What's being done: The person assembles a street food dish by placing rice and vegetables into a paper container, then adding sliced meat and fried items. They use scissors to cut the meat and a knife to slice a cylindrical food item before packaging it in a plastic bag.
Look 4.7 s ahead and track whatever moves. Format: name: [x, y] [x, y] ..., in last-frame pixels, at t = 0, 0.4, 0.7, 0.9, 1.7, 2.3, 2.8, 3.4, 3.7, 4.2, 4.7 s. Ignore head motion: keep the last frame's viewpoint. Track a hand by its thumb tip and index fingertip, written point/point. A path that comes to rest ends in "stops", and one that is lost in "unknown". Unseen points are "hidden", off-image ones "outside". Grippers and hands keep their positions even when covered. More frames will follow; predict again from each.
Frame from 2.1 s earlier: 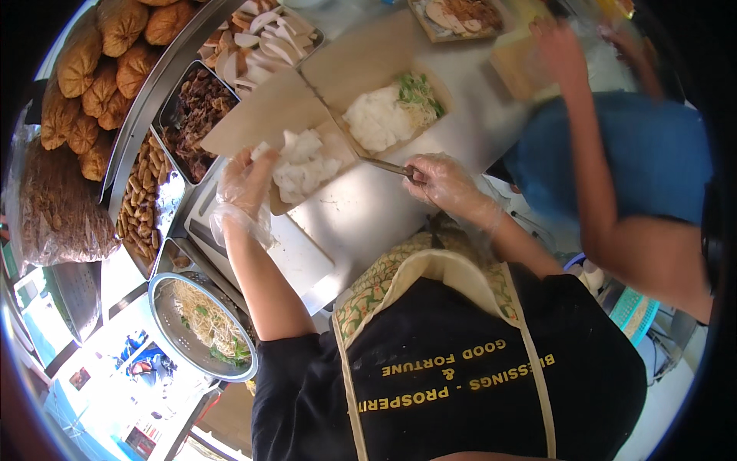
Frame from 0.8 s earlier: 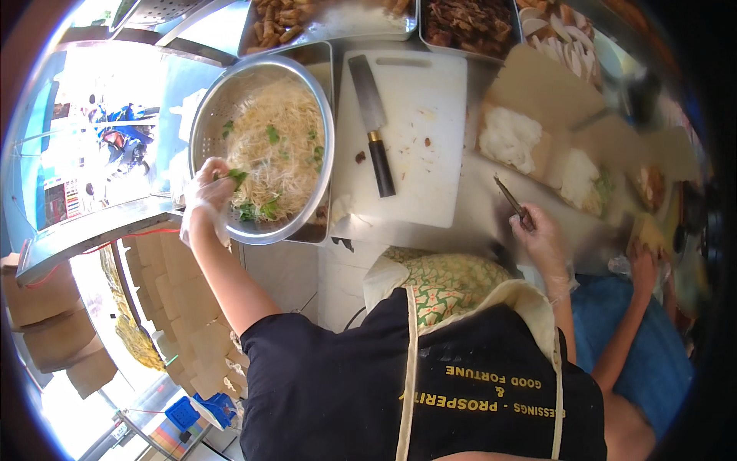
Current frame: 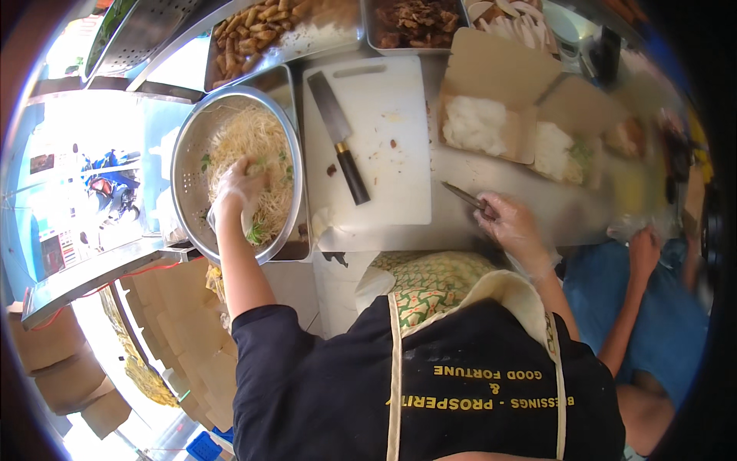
metal scissors: [476, 203] [482, 206] [504, 202] [520, 212] [476, 193] [495, 205] stops
handful of bean sprouts and herbs: [248, 173] [193, 177] [363, 97] [481, 109] [510, 132] stops
pale pork sausage slice: hidden hidden hidden hidden hidden hidden hidden [548, 28] [544, 86] [448, 125] [460, 120]
pale pork sausage slice: hidden hidden hidden hidden hidden hidden hidden [558, 23] [552, 123] [558, 155] [551, 152]
left hand: [264, 180]/[250, 159] [191, 180]/[182, 167] [353, 108]/[341, 72] [485, 107]/[475, 90] [492, 125]/[505, 111] [405, 65]/[408, 48] [421, 42]/[420, 30] [452, 40]/[461, 25] [541, 107]/[537, 108] [455, 141]/[451, 138] [465, 106]/[449, 114]
right hand: [480, 219]/[484, 204] [489, 220]/[492, 208] [510, 217]/[513, 208] [522, 226]/[526, 219] [493, 202]/[493, 200] [586, 101]/[585, 91] [517, 28]/[518, 26] [574, 11]/[560, 11] [567, 84]/[547, 80] [559, 144]/[554, 137] [556, 110]/[557, 107]

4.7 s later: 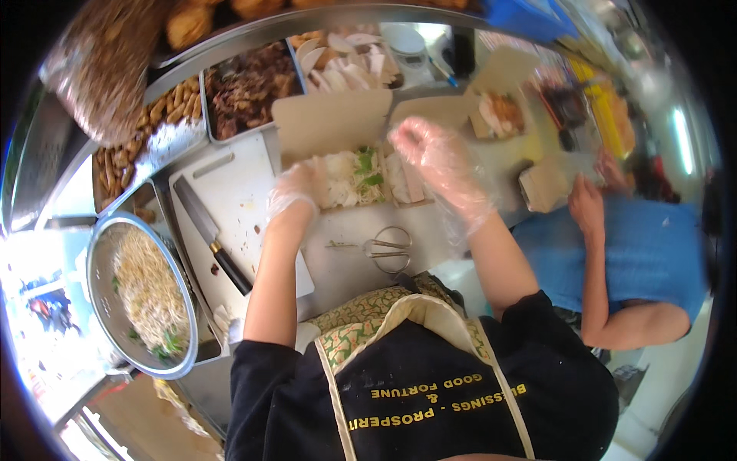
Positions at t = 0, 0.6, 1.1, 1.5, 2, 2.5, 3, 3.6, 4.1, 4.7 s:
pale pork sausage slice: [310, 185] [323, 176] stops
orange-crusted sausage slice: hidden hidden [322, 100] [374, 224] [305, 177] [336, 176] stops
orange-crusted sausage slice: hidden hidden [332, 93] [385, 221] [420, 175] [428, 176] stops
fried spring roll piece: hidden hidden hidden hidden hidden hidden hidden hidden [349, 209] [338, 161]
left hand: [316, 165]/[306, 176] [318, 194]/[314, 189] [332, 165]/[314, 136] [375, 245]/[369, 220] [306, 189]/[297, 176] [287, 159]/[281, 157] [172, 118]/[167, 116] [188, 122]/[188, 120] [352, 231]/[346, 208] [337, 174]/[333, 166]
right hand: [401, 137]/[403, 131] [349, 31]/[357, 25] [340, 121]/[346, 96] [376, 236]/[392, 234] [423, 170]/[427, 171] [342, 187]/[342, 184] [385, 203]/[384, 196] [343, 221]/[341, 211] [364, 218]/[358, 206] [433, 187]/[435, 189]

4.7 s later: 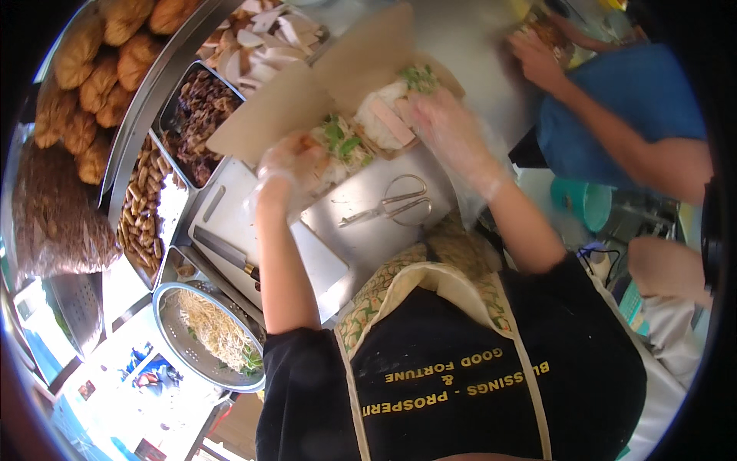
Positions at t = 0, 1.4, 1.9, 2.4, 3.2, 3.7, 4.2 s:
metal scissors: [385, 209] [378, 168] [353, 182] [199, 149] [202, 112] [195, 117] [188, 126]
fried spring roll piece: [309, 145] [324, 152] stops
portion of grilled meat: hidden hidden hidden [202, 161] [208, 124] [207, 126] [202, 131]
left hand: [318, 154]/[313, 147] [181, 139]/[169, 132] [185, 151]/[177, 139] [195, 163]/[179, 151] [195, 141]/[195, 136] [189, 141]/[191, 135] [201, 137]/[197, 135]
right hand: [417, 122]/[423, 120] [387, 192]/[386, 185] [372, 195]/[363, 187] [209, 170]/[214, 127] [205, 128]/[210, 101] [193, 137]/[195, 108] [194, 149]/[194, 108]

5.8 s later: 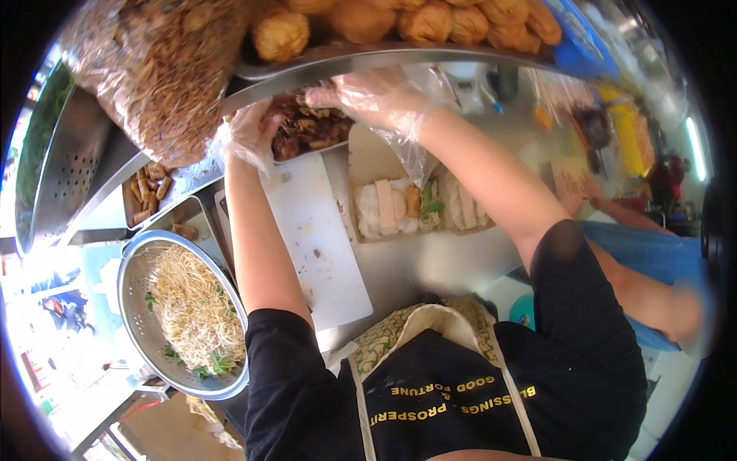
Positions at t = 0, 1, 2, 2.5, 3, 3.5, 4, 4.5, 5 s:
metal scissors: hidden [329, 139] [310, 135] [307, 128] [301, 122] [303, 131] [317, 143] [422, 167] [458, 242]
portion of grilled meat: [276, 116] [281, 112] [290, 115] [292, 123] [278, 121] [283, 124] [274, 122] [335, 184] [439, 198]
left hand: [267, 103]/[260, 94] [270, 120]/[259, 100] [245, 112]/[261, 96] [269, 129]/[270, 113] [261, 121]/[258, 109] [264, 124]/[264, 116] [244, 136]/[241, 115] [314, 190]/[311, 171] [412, 204]/[415, 180]
right hand: [309, 104]/[329, 89] [324, 161]/[348, 165] [305, 138]/[309, 176] [299, 138]/[321, 160] [310, 127]/[314, 166] [292, 140]/[313, 154] [317, 164]/[339, 170] [430, 191]/[432, 199] [462, 257]/[461, 272]

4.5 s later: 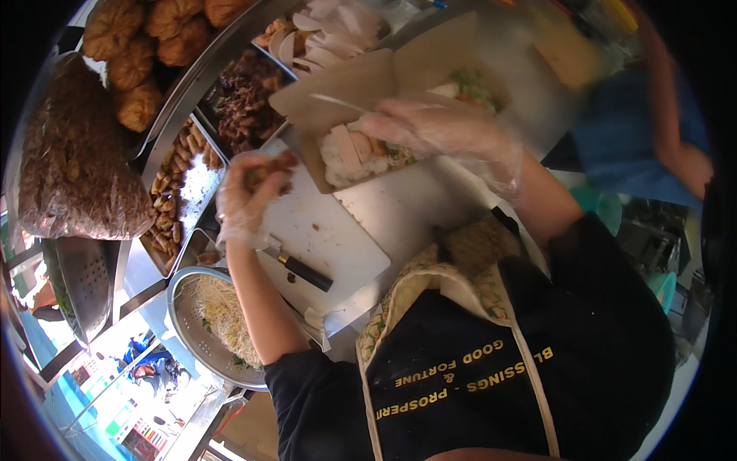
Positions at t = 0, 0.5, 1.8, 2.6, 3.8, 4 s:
metal scissors: [357, 108] [444, 163] [423, 173] [410, 154] [400, 192] [398, 194]
portion of grilled meat: [272, 172] [392, 130] stops
left hand: [279, 177]/[268, 162] [385, 143]/[382, 117] [379, 157]/[370, 121] [373, 140]/[366, 125] [277, 128]/[240, 101] [277, 128]/[239, 101]
right hand: [369, 130]/[392, 132] [451, 180]/[465, 194] [412, 159]/[421, 196] [417, 163]/[428, 190] [406, 199]/[417, 224] [402, 199]/[414, 227]

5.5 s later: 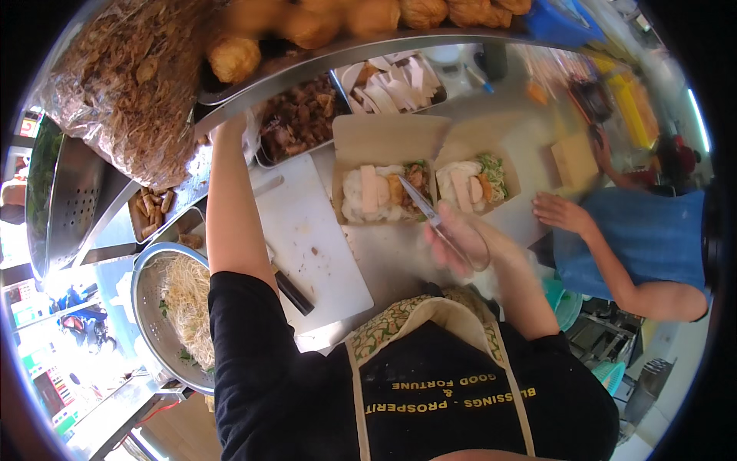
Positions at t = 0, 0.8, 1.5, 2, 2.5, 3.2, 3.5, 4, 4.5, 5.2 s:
metal scissors: [431, 214] [547, 92] [444, 219] [430, 228] [345, 144] [310, 133] [309, 133] [312, 144] [308, 132] [294, 137]
portion of grilled meat: hidden hidden hidden [277, 139] [283, 123] [280, 139] [283, 137] [288, 147] [274, 124] [261, 136]
left hand: [265, 108]/[259, 103] [260, 125]/[252, 110] [265, 101]/[253, 86] [277, 145]/[266, 124] [284, 137]/[276, 113] [275, 142]/[268, 124] [282, 144]/[270, 129] [279, 139]/[266, 129] [253, 122]/[264, 117] [251, 141]/[261, 129]
right hand: [445, 201]/[434, 242] [573, 84]/[530, 109] [462, 206]/[445, 245] [441, 225]/[437, 259] [346, 173]/[380, 160] [309, 156]/[343, 143] [303, 162]/[335, 142] [306, 172]/[333, 140] [304, 154]/[334, 148] [304, 165]/[311, 153]

